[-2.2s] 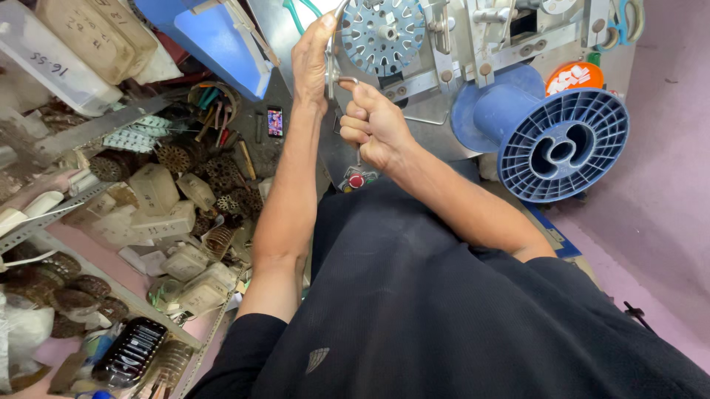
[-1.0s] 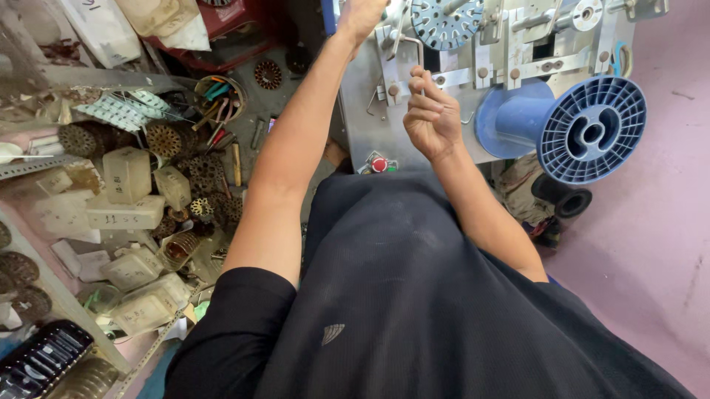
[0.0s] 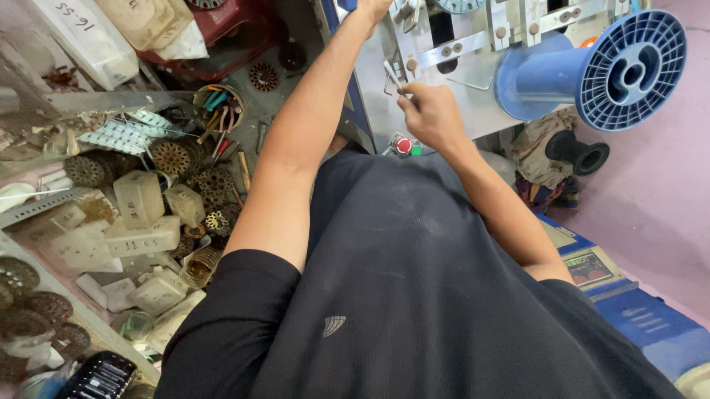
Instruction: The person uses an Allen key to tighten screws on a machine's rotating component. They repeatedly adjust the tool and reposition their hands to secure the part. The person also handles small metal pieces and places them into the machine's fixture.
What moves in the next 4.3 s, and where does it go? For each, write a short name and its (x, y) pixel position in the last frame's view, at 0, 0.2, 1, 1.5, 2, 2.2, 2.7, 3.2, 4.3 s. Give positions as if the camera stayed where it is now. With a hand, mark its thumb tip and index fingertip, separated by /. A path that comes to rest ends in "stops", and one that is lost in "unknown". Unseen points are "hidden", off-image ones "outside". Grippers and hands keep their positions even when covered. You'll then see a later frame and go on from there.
large silver Allen key: (396, 79) (396, 63) (404, 46) (407, 38) (413, 34) (417, 28) (419, 52) stops
left hand: outside/(403, 4) outside/(405, 6) outside/(413, 2) outside outside outside outside outside (428, 3)/(415, 13)
right hand: (404, 100)/(405, 97) (397, 81)/(400, 73) (404, 68)/(406, 73) (409, 66)/(409, 54) (399, 64)/(411, 33) (395, 64)/(412, 29) (409, 83)/(442, 45) (406, 84)/(440, 41) (419, 63)/(421, 67)

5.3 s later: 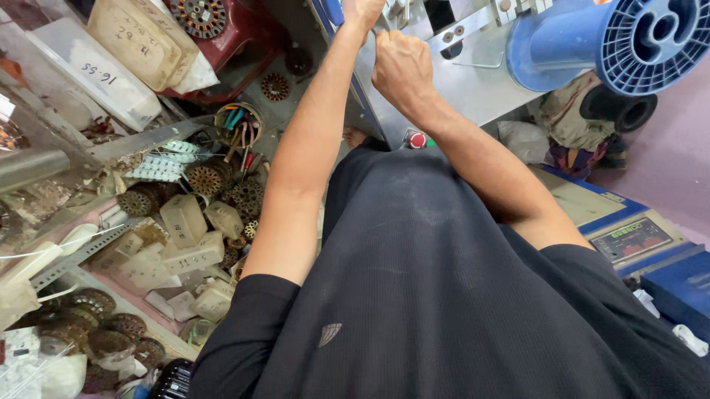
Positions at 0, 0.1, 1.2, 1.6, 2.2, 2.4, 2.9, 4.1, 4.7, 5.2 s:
large silver Allen key: (379, 31) (380, 30) (376, 57) (375, 43) (375, 26) (374, 19) outside (460, 21) (415, 1) outside
right hand: (385, 56)/(385, 46) (386, 53)/(385, 44) (375, 77)/(406, 43) unknown

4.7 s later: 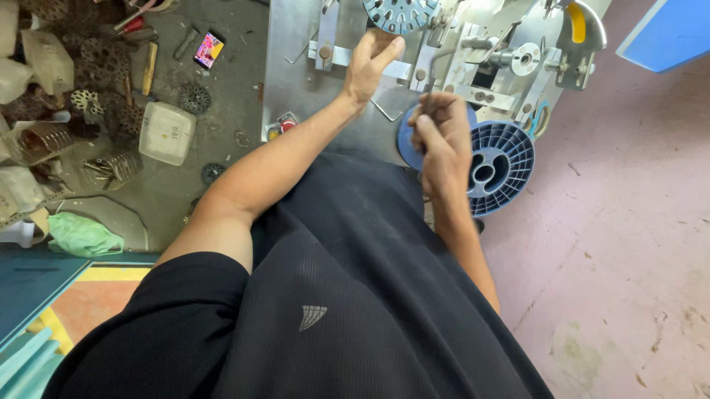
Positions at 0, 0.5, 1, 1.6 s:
large silver Allen key: (429, 86) (436, 39) outside outside
left hand: (401, 44)/(400, 36) (402, 40)/(402, 21) (405, 45)/(402, 24) (399, 14)/(409, 20)
right hand: (420, 116)/(424, 98) outside (432, 1)/outside (423, 6)/(424, 2)

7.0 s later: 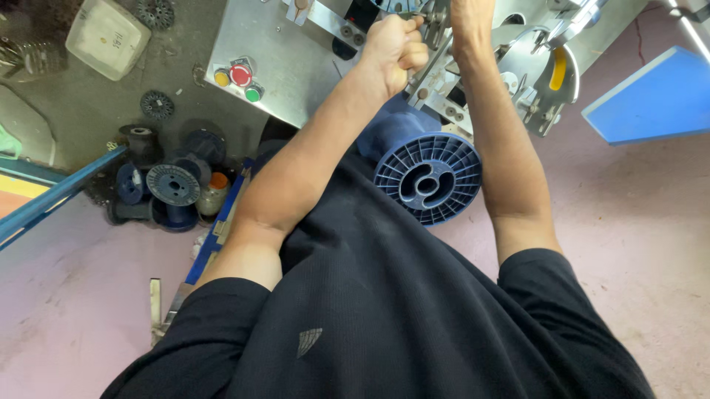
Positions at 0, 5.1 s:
large silver Allen key: (415, 35) (399, 47)
left hand: (413, 16)/(423, 21) outside/(415, 9)

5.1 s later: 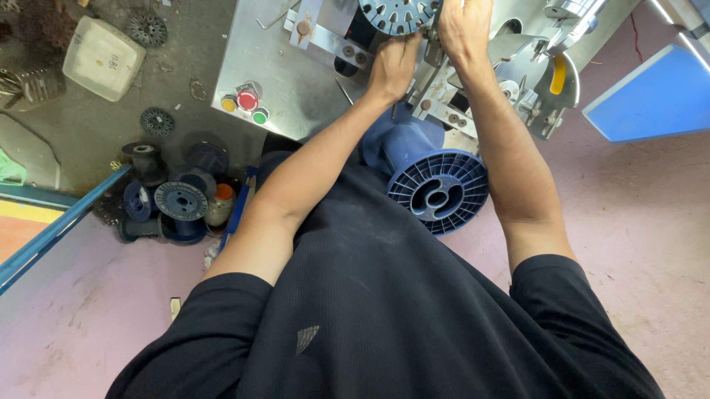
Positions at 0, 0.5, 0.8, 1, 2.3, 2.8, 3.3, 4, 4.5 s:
large silver Allen key: (404, 75) (400, 80) (397, 80) (396, 80) (416, 69) (411, 61) (415, 71) (393, 59) (410, 50)
left hand: (415, 31)/(416, 40) (406, 37)/(401, 31) (399, 34)/(402, 33) (403, 48)/(409, 61) (418, 36)/(428, 60) (416, 41)/(421, 57) (416, 35)/(430, 62) (399, 47)/(399, 64) (413, 34)/(414, 62)

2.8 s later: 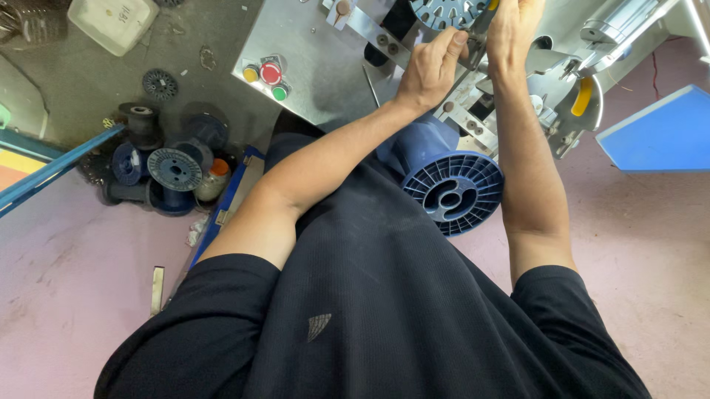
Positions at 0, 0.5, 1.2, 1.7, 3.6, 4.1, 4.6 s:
large silver Allen key: (450, 53) (448, 66) (431, 48) (448, 42) (414, 44) hidden hidden
left hand: (462, 33)/(460, 52) (457, 29)/(465, 59) (441, 37)/(435, 56) (456, 27)/(448, 56) (415, 37)/(416, 54) (452, 23)/(450, 17) (445, 23)/(443, 19)

